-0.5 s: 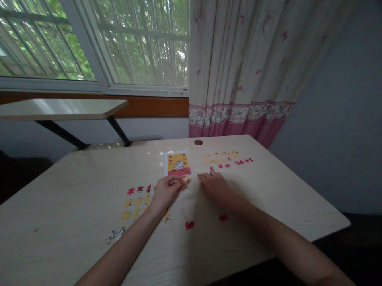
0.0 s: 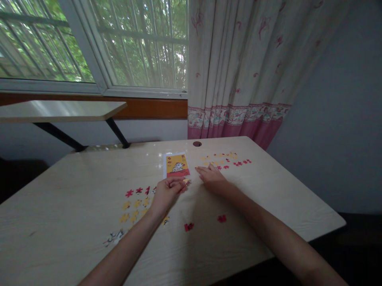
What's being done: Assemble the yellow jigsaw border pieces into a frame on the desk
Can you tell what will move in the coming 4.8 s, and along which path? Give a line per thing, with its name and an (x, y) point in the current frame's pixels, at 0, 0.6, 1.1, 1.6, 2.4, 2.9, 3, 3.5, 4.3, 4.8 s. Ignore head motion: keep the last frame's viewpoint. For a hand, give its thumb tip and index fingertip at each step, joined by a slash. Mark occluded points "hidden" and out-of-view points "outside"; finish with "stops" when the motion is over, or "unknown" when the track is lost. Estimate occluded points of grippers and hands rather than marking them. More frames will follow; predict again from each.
right hand: (201, 175)/(195, 169) (232, 157)/(229, 157) (224, 152)/(222, 152) (256, 158)/(253, 157) (241, 156)/(237, 154) (242, 158)/(236, 158) (240, 158)/(235, 157) (237, 159)/(231, 158) (237, 159)/(232, 158) (230, 158)/(225, 158)

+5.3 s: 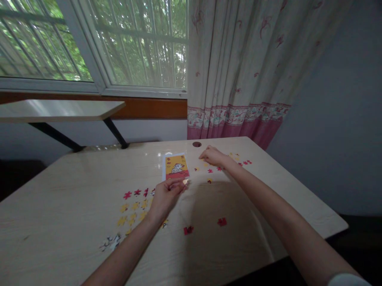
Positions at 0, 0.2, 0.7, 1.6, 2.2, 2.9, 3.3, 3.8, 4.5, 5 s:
plain yellow jigsaw piece: (202, 158) (201, 158) (201, 159) (203, 159) (203, 158) (194, 181) stops
right hand: (204, 159)/(199, 159) (203, 158)/(199, 158) (200, 157)/(205, 157) (203, 161)/(204, 159) (202, 160)/(202, 158) (195, 181)/(195, 176) stops

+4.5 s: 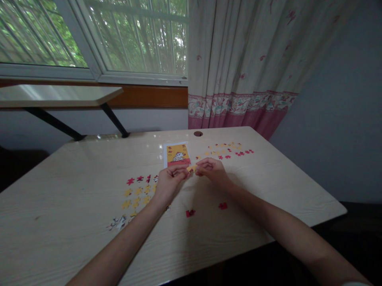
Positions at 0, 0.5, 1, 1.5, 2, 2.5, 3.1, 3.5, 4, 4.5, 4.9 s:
plain yellow jigsaw piece: (195, 168) (195, 167) (201, 144) (205, 143) (201, 146) stops
yellow jigsaw edge piece: hidden hidden hidden hidden (209, 150) (209, 149) (209, 149) (208, 148) (198, 159) (194, 166) (194, 167)
right hand: (195, 168)/(197, 166) (194, 169)/(197, 166) (202, 147)/(202, 145) (207, 143)/(206, 143) (208, 151)/(211, 151) (209, 151)/(211, 149) (210, 150)/(209, 149) (210, 150)/(209, 149) (198, 159)/(197, 157) (197, 166)/(197, 160) (194, 167)/(197, 162)

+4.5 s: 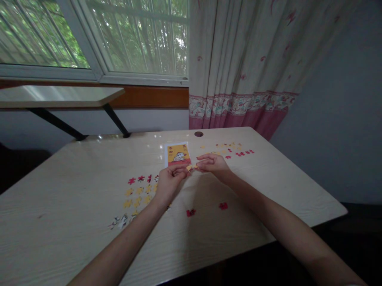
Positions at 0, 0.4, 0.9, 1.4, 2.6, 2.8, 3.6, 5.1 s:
yellow jigsaw edge piece: (195, 166) (194, 167) (194, 167) (194, 166) (195, 168) (202, 156) hidden hidden
left hand: (189, 172)/(189, 166) (190, 172)/(190, 166) (189, 172)/(189, 166) (190, 172)/(189, 166) (191, 173)/(190, 167) (189, 171)/(189, 166) (170, 162)/(168, 157) (188, 170)/(186, 166)
right hand: (197, 166)/(198, 160) (195, 167)/(198, 162) (195, 167)/(200, 163) (195, 166)/(201, 164) (196, 169)/(198, 165) (201, 162)/(201, 159) (184, 173)/(179, 169) (221, 141)/(220, 139)

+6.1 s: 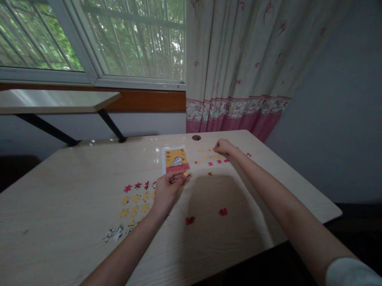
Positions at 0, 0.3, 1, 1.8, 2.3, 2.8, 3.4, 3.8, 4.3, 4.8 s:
yellow jigsaw piece with red pattern: (214, 150) (215, 150) (196, 173) (194, 176) (194, 176) (194, 176) (194, 176) (194, 174) (195, 174) (196, 173)
right hand: (215, 151)/(216, 151) (216, 151)/(215, 152) (198, 172)/(199, 169) (195, 177)/(201, 172) (195, 177)/(202, 172) (197, 175)/(204, 172) (197, 175)/(204, 171) (196, 175)/(202, 171) (195, 180)/(194, 172) (196, 178)/(195, 172)

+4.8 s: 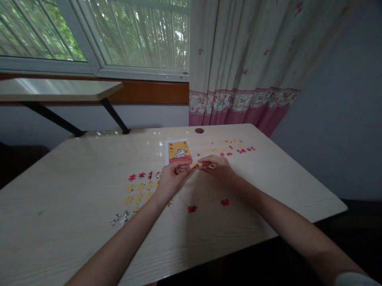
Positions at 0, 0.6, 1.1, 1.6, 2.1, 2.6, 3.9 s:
yellow jigsaw section with dark red marking: (192, 166) (193, 168) (193, 173) (185, 173) stops
yellow jigsaw piece with red pattern: (199, 164) (200, 167) (199, 171) (223, 147) (225, 143) (216, 142) hidden
left hand: (192, 170)/(191, 164) (190, 171)/(193, 168) (191, 176)/(193, 173) (183, 173)/(184, 172) stops
right hand: (199, 169)/(198, 163) (200, 170)/(199, 166) (200, 175)/(198, 170) (223, 148)/(223, 144) (225, 143)/(224, 141) (217, 142)/(216, 141) (202, 150)/(200, 150)

